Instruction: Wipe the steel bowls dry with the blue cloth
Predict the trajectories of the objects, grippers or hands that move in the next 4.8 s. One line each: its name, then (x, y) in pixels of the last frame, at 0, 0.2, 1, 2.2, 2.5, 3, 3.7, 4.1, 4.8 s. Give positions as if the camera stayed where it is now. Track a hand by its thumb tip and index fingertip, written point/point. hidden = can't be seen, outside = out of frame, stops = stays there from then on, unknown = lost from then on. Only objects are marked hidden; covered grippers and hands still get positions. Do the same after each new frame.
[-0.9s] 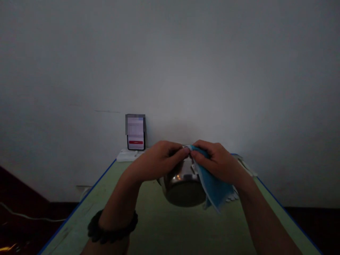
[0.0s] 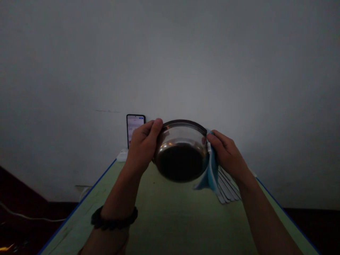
large steel bowl: (182, 151) (183, 160) (175, 171) (183, 166) (183, 176) (184, 173) (183, 159) (181, 172) (181, 173)
blue cloth: (210, 170) (215, 173) (206, 173) (215, 168) (215, 176) (216, 171) (216, 167) (214, 174) (213, 175)
left hand: (166, 122)/(164, 138) (176, 129)/(173, 141) (186, 143)/(182, 144) (186, 135)/(179, 149) (192, 144)/(184, 156) (187, 142)/(181, 158) (176, 131)/(174, 147) (186, 140)/(179, 158) (187, 144)/(178, 160)
right hand: (206, 136)/(207, 147) (203, 139)/(204, 148) (192, 151)/(193, 152) (199, 146)/(200, 151) (195, 150)/(198, 155) (198, 144)/(199, 152) (203, 137)/(204, 147) (196, 144)/(198, 152) (193, 147)/(195, 154)

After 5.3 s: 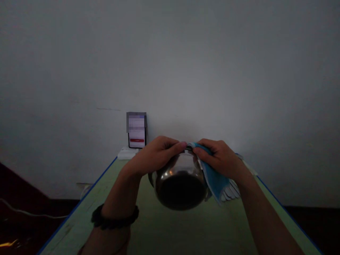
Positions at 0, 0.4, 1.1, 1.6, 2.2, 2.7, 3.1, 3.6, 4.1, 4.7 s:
large steel bowl: (180, 178) (184, 180) (180, 172) (183, 142) (171, 151) (178, 154) (185, 138) (182, 128) (194, 132) (187, 138)
blue cloth: (214, 176) (218, 181) (216, 174) (211, 146) (185, 146) (191, 149) (204, 148) (197, 138) (203, 141) (206, 144)
left hand: (188, 145)/(180, 162) (187, 147)/(180, 163) (181, 139)/(177, 157) (163, 123)/(168, 131) (176, 130)/(180, 132) (177, 118)/(179, 144) (162, 117)/(175, 128) (160, 124)/(177, 116) (192, 130)/(196, 145) (165, 127)/(178, 121)
right hand: (195, 150)/(197, 157) (196, 150)/(198, 158) (198, 146)/(201, 155) (217, 127)/(214, 137) (180, 154)/(176, 133) (184, 149)/(185, 129) (210, 134)/(209, 120) (188, 146)/(207, 119) (194, 143)/(199, 125) (213, 132)/(211, 118)

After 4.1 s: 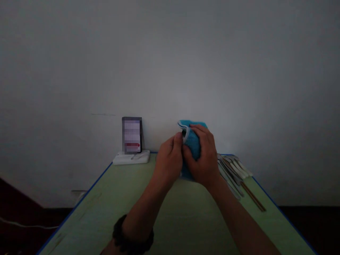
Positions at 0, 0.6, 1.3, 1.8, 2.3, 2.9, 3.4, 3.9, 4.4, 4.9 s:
large steel bowl: (184, 136) (179, 142) (175, 125) (193, 126) (199, 126) (172, 141) hidden hidden hidden (178, 140)
blue cloth: (193, 145) (198, 148) (189, 141) (197, 145) (200, 144) (184, 156) (185, 160) (189, 160) (182, 163) (185, 159)
left hand: (182, 135)/(187, 149) (157, 131)/(171, 125) (156, 124)/(169, 115) (183, 133)/(192, 133) (191, 140)/(193, 155) (169, 127)/(181, 131) (175, 131)/(188, 137) (185, 133)/(190, 148) (177, 130)/(179, 149) (172, 127)/(170, 151)
right hand: (184, 147)/(189, 129) (204, 135)/(202, 121) (183, 147)/(200, 118) (188, 142)/(208, 113) (193, 141)/(215, 117) (177, 158)/(169, 141) (183, 150)/(179, 135) (186, 145)/(187, 130) (177, 155)/(177, 134) (190, 144)/(192, 124)

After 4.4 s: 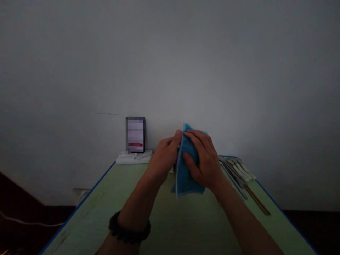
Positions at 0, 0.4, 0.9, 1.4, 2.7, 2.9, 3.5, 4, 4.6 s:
large steel bowl: hidden (185, 141) (181, 135) (172, 129) (204, 138) (185, 136) (179, 139) (174, 142) hidden
blue cloth: (189, 163) (192, 160) (192, 155) (185, 154) (220, 134) (212, 135) (201, 142) (191, 143) (199, 143)
left hand: (184, 130)/(185, 149) (180, 127)/(177, 151) (162, 123)/(171, 135) (148, 122)/(166, 129) (201, 147)/(203, 163) (163, 125)/(174, 141) (186, 134)/(191, 148) (164, 133)/(174, 130) (182, 135)/(189, 146)
right hand: (184, 155)/(184, 135) (197, 144)/(199, 125) (203, 139)/(203, 127) (193, 139)/(187, 147) (223, 131)/(207, 126) (213, 136)/(206, 127) (209, 134)/(207, 125) (196, 142)/(204, 123) (205, 137)/(208, 124)

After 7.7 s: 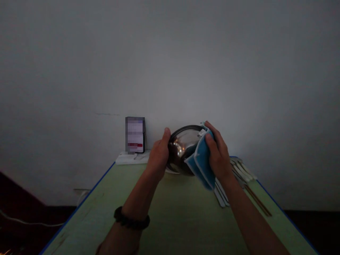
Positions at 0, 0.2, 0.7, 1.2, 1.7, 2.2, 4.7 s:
large steel bowl: (187, 149) (190, 155) (178, 144) (175, 141) (193, 147) (178, 139) (187, 146)
blue cloth: (202, 160) (210, 167) (191, 168) (189, 164) (204, 163) (176, 167) (204, 147)
right hand: (209, 135)/(205, 125) (211, 133)/(212, 146) (183, 162)/(189, 158) (189, 148)/(188, 156) (223, 133)/(202, 140) (167, 173)/(167, 151) (205, 137)/(201, 123)

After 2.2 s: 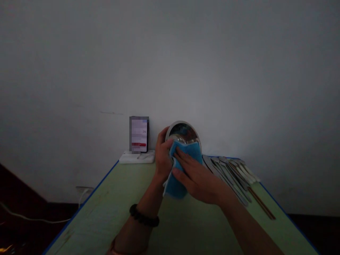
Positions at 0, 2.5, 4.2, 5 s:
large steel bowl: (183, 140) (193, 146) (246, 199) (301, 248)
blue cloth: (182, 166) (211, 148) (202, 240) (202, 240)
small steel bowl: (179, 168) (179, 168) (179, 168) (210, 171)
right hand: (175, 173)/(174, 151) (213, 138)/(208, 124) (265, 190)/(255, 186) (243, 196)/(237, 186)

